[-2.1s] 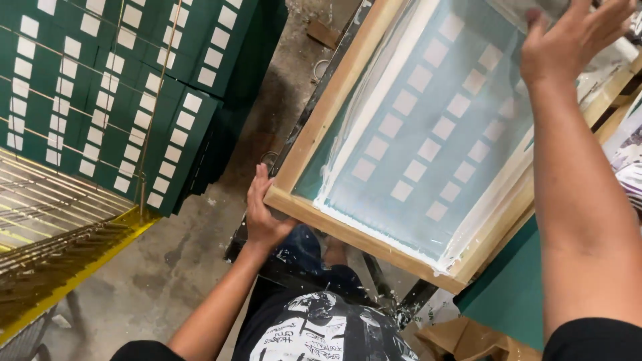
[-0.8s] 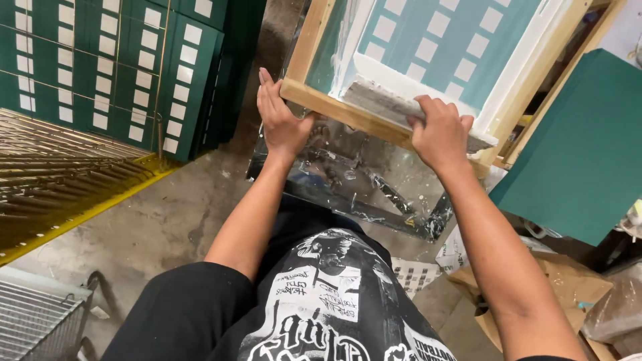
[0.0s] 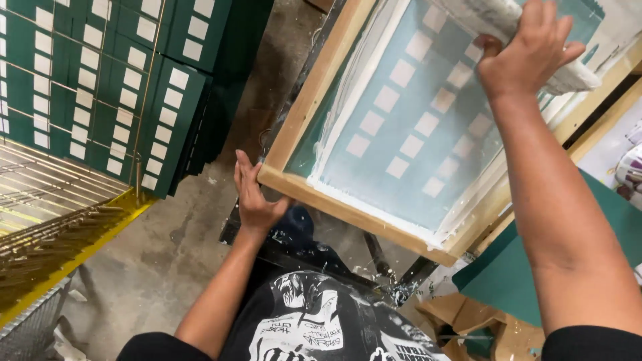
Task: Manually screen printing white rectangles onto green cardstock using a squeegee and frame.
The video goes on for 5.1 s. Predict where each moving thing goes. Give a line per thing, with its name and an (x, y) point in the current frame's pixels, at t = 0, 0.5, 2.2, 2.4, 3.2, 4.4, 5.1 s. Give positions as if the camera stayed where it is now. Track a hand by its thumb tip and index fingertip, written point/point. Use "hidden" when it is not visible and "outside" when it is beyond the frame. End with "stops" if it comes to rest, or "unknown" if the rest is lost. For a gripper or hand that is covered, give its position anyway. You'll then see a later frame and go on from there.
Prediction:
wooden screen printing frame: (436, 105) (444, 81) hidden hidden (389, 241) (473, 348) (403, 136)
ink-covered squeegee: (517, 35) outside hidden hidden hidden hidden hidden
green cardstock sheet: (532, 266) (532, 266) (468, 304) (402, 238) hidden (406, 347) hidden
left hand: (293, 190)/(259, 166) (294, 186)/(263, 159) (385, 220)/(379, 217) (322, 161)/(317, 158) (380, 192)/(398, 168) (311, 178)/(300, 115) (285, 218)/(235, 182)
right hand: (490, 53)/(519, 13) outside unknown

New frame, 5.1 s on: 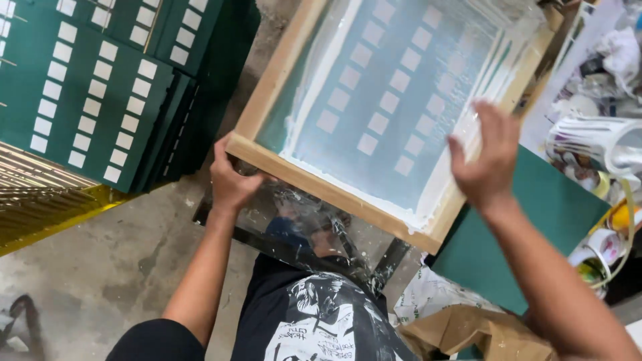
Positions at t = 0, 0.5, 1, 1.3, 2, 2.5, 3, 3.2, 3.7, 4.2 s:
wooden screen printing frame: (396, 90) (413, 52) (420, 70) (424, 87) (406, 118) (422, 96) (438, 68) (433, 71) (417, 45) (564, 236)
ink-covered squeegee: hidden outside outside (414, 119) (378, 185) (455, 81) outside outside hidden hidden
left hand: (276, 174)/(230, 128) (283, 156)/(245, 118) (281, 159)/(248, 124) (283, 165)/(249, 129) (294, 170)/(254, 132) (288, 174)/(257, 141) (286, 166)/(258, 132) (287, 160)/(257, 126) (265, 150)/(193, 65) (411, 217)/(392, 199)
right hand: (453, 139)/(477, 108) outside outside (412, 123)/(406, 115) (364, 192)/(382, 178) (438, 95)/(460, 80) outside outside (570, 248)/(578, 222) (586, 305)/(635, 301)

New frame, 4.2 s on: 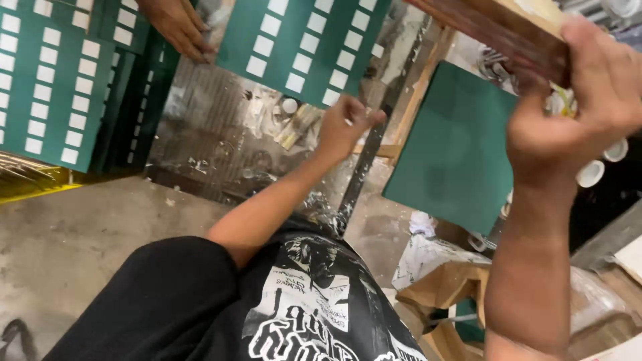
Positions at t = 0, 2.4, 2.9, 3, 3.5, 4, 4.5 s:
wooden screen printing frame: (492, 25) (468, 93) (300, 31) (304, 19) (329, 4) (335, 12) (332, 16)
ink-covered squeegee: hidden hidden hidden hidden outside outside (360, 43)
green cardstock sheet: (456, 145) (287, 81) hidden hidden hidden hidden hidden
left hand: (375, 119)/(354, 113) (359, 132)/(369, 76) (187, 124)/(117, 51) (204, 125)/(139, 66) (239, 143)/(190, 106) (232, 138)/(191, 111) (229, 143)/(186, 113)
right hand: (537, 86)/(567, 43) (570, 183)/(570, 159) (397, 170)/(404, 146) (390, 159)/(395, 145) outside outside (367, 51)/(367, 38)

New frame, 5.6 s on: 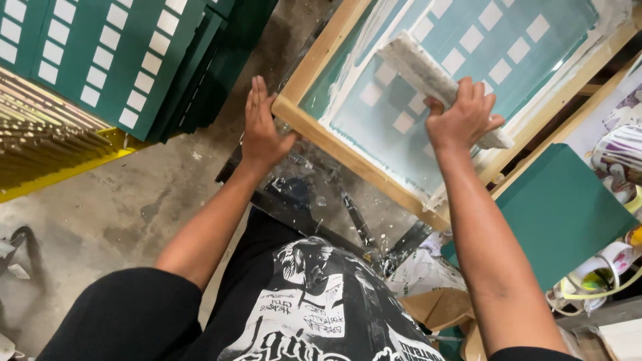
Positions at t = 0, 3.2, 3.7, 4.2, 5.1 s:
wooden screen printing frame: (446, 70) hidden hidden (547, 225) (452, 45)
green cardstock sheet: (557, 216) (369, 91) (335, 92) (363, 88) hidden
left hand: (300, 130)/(273, 95) (363, 46)/(325, 3) (394, 156)/(412, 128) (385, 163)/(439, 113) (294, 124)/(258, 67)

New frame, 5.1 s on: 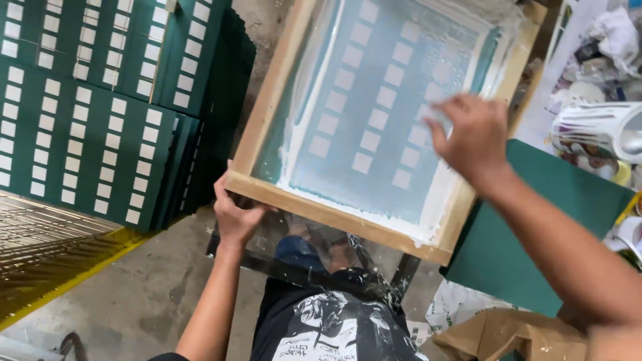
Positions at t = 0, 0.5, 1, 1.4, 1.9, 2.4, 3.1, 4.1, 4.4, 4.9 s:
wooden screen printing frame: (386, 100) (387, 85) (383, 95) (380, 105) (375, 135) (388, 108) (398, 83) (520, 174) (527, 233) (520, 229)
ink-covered squeegee: hidden outside (409, 97) (378, 175) (368, 200) (413, 96) hidden hidden hidden hidden
green cardstock sheet: (542, 226) (542, 226) (542, 226) (542, 226) (542, 226) (542, 226) (542, 226) (542, 226) (478, 230) (458, 231)
left hand: (274, 201)/(230, 167) (282, 202)/(239, 169) (268, 198)/(238, 176) (278, 196)/(238, 171) (290, 201)/(238, 173) (285, 197)/(248, 175) (284, 199)/(251, 175) (344, 168)/(290, 130) (431, 238)/(411, 225) (375, 202)/(370, 199)
right hand: (429, 126)/(433, 114) outside unknown

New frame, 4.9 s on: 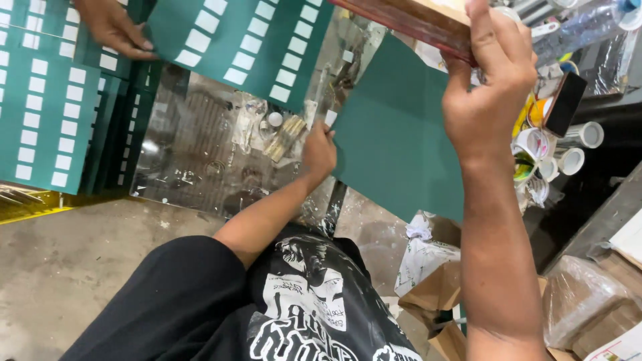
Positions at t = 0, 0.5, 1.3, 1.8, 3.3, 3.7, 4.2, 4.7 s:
wooden screen printing frame: (416, 18) (324, 22) (340, 23) (352, 41) outside (305, 22) (299, 37) (314, 9)
ink-covered squeegee: hidden hidden hidden hidden outside (322, 77) (310, 113) (324, 44)
green cardstock sheet: (406, 130) (280, 99) (261, 98) (280, 88) hidden hidden hidden hidden
left hand: (329, 130)/(324, 128) (230, 68)/(210, 55) (341, 135)/(349, 97) (213, 87)/(159, 35) (213, 133)/(175, 108) (221, 143)/(185, 119) (228, 139)/(180, 115) (220, 135)/(181, 111)
right hand: (458, 58)/(474, 2) (534, 130)/(563, 85) (530, 106)/(559, 54) (436, 117)/(465, 65) outside (323, 83)/(318, 67) (305, 121)/(306, 105) (310, 59)/(319, 36)

